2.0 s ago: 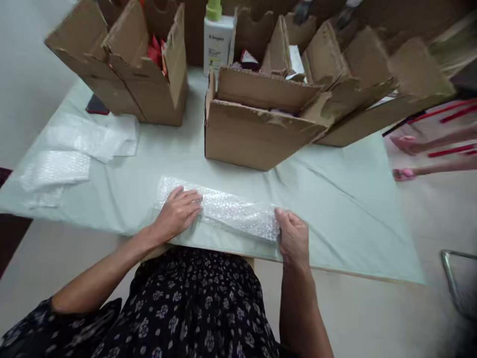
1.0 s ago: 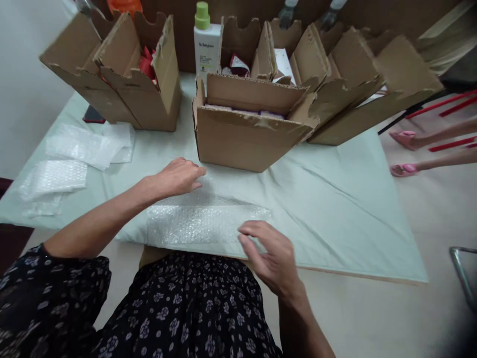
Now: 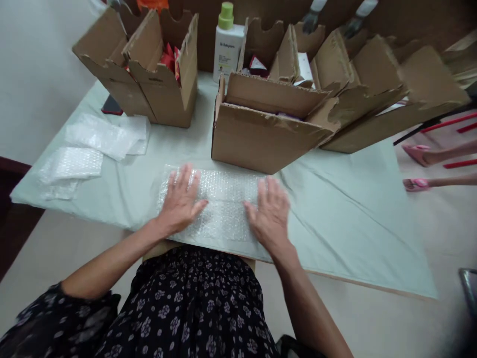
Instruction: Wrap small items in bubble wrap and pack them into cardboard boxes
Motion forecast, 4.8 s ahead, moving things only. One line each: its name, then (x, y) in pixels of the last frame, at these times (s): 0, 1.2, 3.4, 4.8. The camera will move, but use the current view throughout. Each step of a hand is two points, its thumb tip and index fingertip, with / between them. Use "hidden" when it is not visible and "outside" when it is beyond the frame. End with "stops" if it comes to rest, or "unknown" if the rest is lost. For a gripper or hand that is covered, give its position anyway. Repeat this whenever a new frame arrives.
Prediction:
long bubble wrap sheet: (222, 207) (219, 203) (236, 200) (210, 190)
left hand: (204, 201)/(199, 173) (194, 237)/(205, 211) (233, 232)/(237, 212) (209, 200)/(214, 195)
right hand: (244, 202)/(256, 180) (272, 225)/(263, 223) (280, 207)/(288, 193) (222, 203)/(217, 190)

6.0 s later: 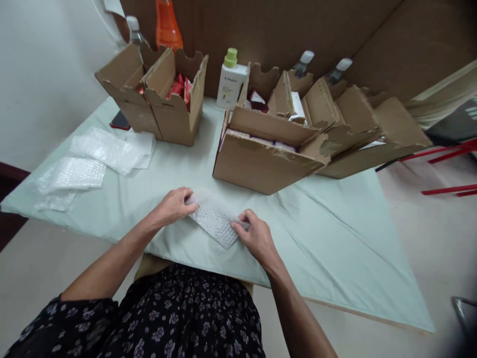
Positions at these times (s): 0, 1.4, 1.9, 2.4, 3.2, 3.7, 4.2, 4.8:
long bubble wrap sheet: (215, 219) (272, 135) (272, 142) (269, 140) (226, 156) (229, 160) (194, 155) (210, 125)
cardboard box with purple item: (267, 154) (267, 154) (267, 154) (267, 154) (227, 170) (232, 173) (195, 159) (210, 134)
left hand: (195, 205)/(186, 204) (246, 123)/(248, 125) (241, 137)/(243, 137) unknown
right hand: (234, 223)/(238, 221) (292, 139)/(289, 141) (298, 154)/(295, 151) (331, 139)/(324, 144) (255, 191)/(258, 175) (257, 199)/(259, 187) (224, 151)/(233, 119) (227, 168)/(230, 153)

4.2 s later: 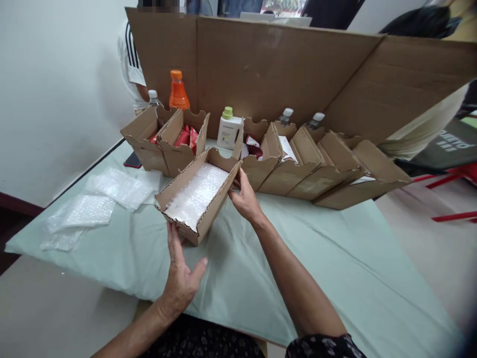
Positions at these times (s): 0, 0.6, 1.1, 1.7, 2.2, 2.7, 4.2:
long bubble wrap sheet: (198, 194) (212, 169) (225, 143) stops
cardboard box with purple item: (200, 199) (214, 176) (226, 154) (224, 145) stops
cardboard box with red snack packets: (183, 142) (183, 142) (183, 142) (184, 143) (187, 183) (238, 230) (249, 193)
bubble wrap sheet: (121, 188) (121, 188) (121, 188) (121, 188) (121, 188) (121, 188) (153, 217)
left hand: (206, 254)/(174, 222) (221, 230)/(201, 202) (235, 196)/(221, 172) (180, 226)/(177, 211) (144, 217)/(145, 206) (192, 255)/(185, 227) (168, 236)/(174, 231)
right hand: (225, 189)/(231, 162) (228, 203)/(230, 189) unknown

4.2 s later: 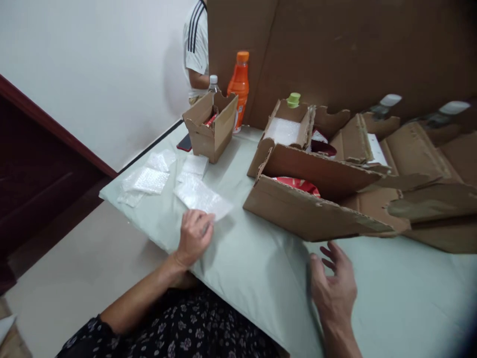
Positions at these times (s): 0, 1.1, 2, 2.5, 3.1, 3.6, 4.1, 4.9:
bubble wrap sheet: (201, 199) (242, 260) (274, 284) (267, 281) (275, 279) (276, 277) (272, 273) (244, 267)
left hand: (209, 220)/(215, 216) (224, 262)/(228, 250) (242, 265)/(248, 242) (253, 276)/(256, 246) (229, 299)/(251, 282) (239, 258)/(237, 261) (236, 251)/(236, 232) (235, 233)/(241, 219)
right hand: (312, 253)/(322, 241) (290, 283)/(278, 273) (309, 274)/(326, 254) (285, 286)/(297, 262) (311, 348)/(296, 327) (311, 317)/(329, 302) (306, 292)/(319, 280) unknown

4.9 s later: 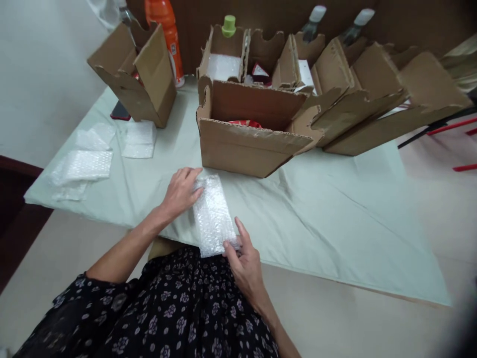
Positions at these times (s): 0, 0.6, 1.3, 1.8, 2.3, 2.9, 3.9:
bubble wrap sheet: (214, 215) (205, 201) (211, 204) (213, 203) (215, 218) (215, 214) (319, 86)
left hand: (199, 189)/(202, 174) (198, 222)/(201, 208) (199, 222)/(203, 220) (201, 214)/(204, 202) (201, 218)/(204, 211) (205, 216)/(201, 199) (216, 181)/(223, 174)

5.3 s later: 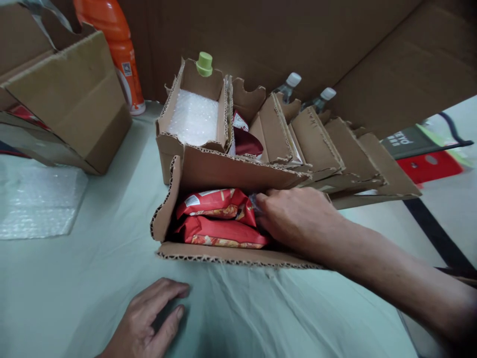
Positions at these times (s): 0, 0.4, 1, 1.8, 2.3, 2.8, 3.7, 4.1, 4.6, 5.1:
cardboard box with red snack packets: (231, 214) (231, 214) (189, 284) outside (106, 256) (75, 220) (123, 119) (108, 107) stops
bubble wrap sheet: (256, 205) (272, 218) (250, 260) (208, 278) (159, 267) (127, 230) hidden hidden hidden hidden
small folded bubble wrap: (41, 201) (41, 201) (41, 201) (41, 201) (41, 201) (41, 201) (41, 201) (27, 196) outside outside
cardboard box with red and white packets: (60, 99) (60, 99) (60, 99) (60, 99) (60, 99) (60, 99) (60, 99) (60, 99) (60, 99) (49, 99)
left hand: (180, 304)/(191, 291) (149, 285)/(148, 246) (144, 313)/(131, 250) outside/(93, 318) (64, 274)/(52, 225) unknown
right hand: (263, 211)/(264, 213) (347, 251)/(336, 226) (260, 311)/(260, 249) (205, 352)/(230, 265) (195, 297)/(209, 261) (149, 263)/(147, 226) (155, 225)/(153, 200) (153, 225)/(146, 208) (141, 225)/(131, 216) outside

